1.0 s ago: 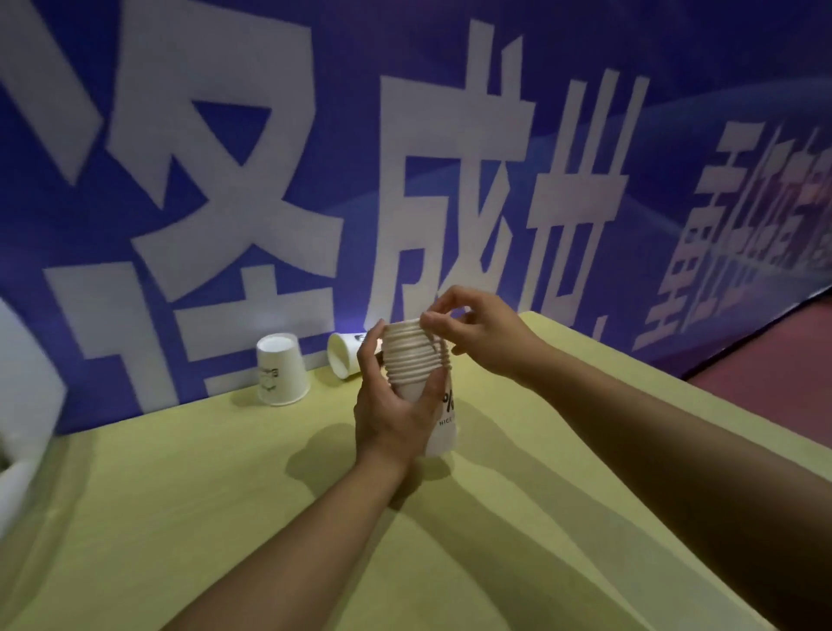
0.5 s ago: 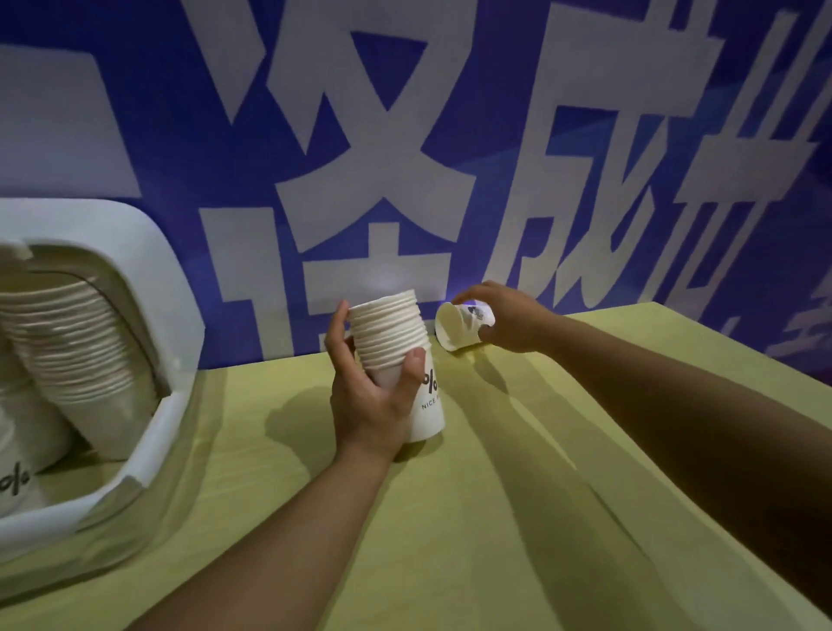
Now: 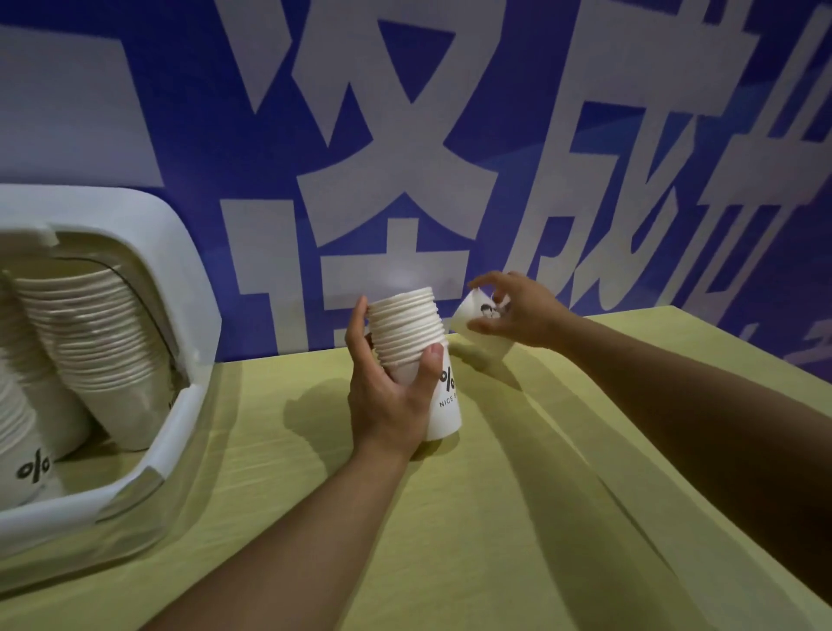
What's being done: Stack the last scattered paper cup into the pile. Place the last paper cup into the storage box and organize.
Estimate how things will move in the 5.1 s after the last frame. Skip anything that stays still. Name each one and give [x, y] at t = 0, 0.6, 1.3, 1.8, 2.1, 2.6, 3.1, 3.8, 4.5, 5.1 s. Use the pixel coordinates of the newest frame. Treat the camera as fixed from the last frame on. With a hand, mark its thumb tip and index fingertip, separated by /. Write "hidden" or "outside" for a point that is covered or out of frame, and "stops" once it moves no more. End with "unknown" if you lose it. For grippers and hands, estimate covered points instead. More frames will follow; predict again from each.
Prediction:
stack of white paper cups: [416, 366] [400, 364] [382, 357] [465, 398] [377, 456] [30, 462] outside [49, 417] [55, 430] [17, 435]
single white paper cup: [481, 323] [372, 294] hidden hidden hidden hidden hidden hidden hidden hidden
single white paper cup: hidden hidden [431, 321] [444, 236] [338, 281] hidden hidden hidden hidden hidden
left hand: [440, 348]/[367, 297] [436, 336]/[335, 293] [401, 330]/[318, 305] [502, 380]/[416, 283] [418, 431]/[288, 297] [162, 455]/outside outside [7, 430]/outside outside outside
right hand: [467, 321]/[471, 282] [403, 277]/[394, 252] [416, 297]/[431, 297] [457, 254]/[488, 129] [384, 295]/[382, 208] outside/[58, 201] outside/[10, 220] [14, 392]/[47, 319] [51, 451]/[131, 305] [23, 466]/[73, 326]

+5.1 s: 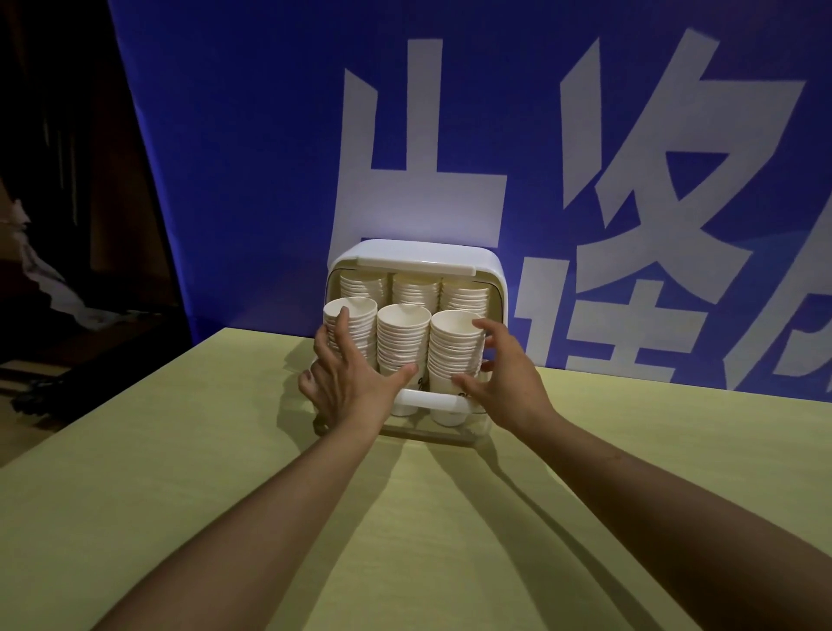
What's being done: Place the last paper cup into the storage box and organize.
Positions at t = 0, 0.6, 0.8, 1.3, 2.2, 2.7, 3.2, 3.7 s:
clear storage box lid with white handle: [416, 265] [415, 267] [411, 277] [407, 307] [405, 307] [409, 309] [408, 311] [409, 328]
left hand: [416, 366]/[342, 310] [331, 270]/[319, 264] [318, 290]/[309, 278] [331, 345]/[327, 316] [374, 384]/[339, 316] [377, 397]/[329, 319] [368, 393]/[334, 323] [372, 397]/[346, 361]
right hand: [448, 377]/[475, 317] [476, 306]/[495, 283] [474, 327]/[496, 297] [459, 393]/[488, 333] [453, 340]/[448, 322] [455, 358]/[485, 310] [471, 362]/[496, 317] [471, 397]/[489, 351]

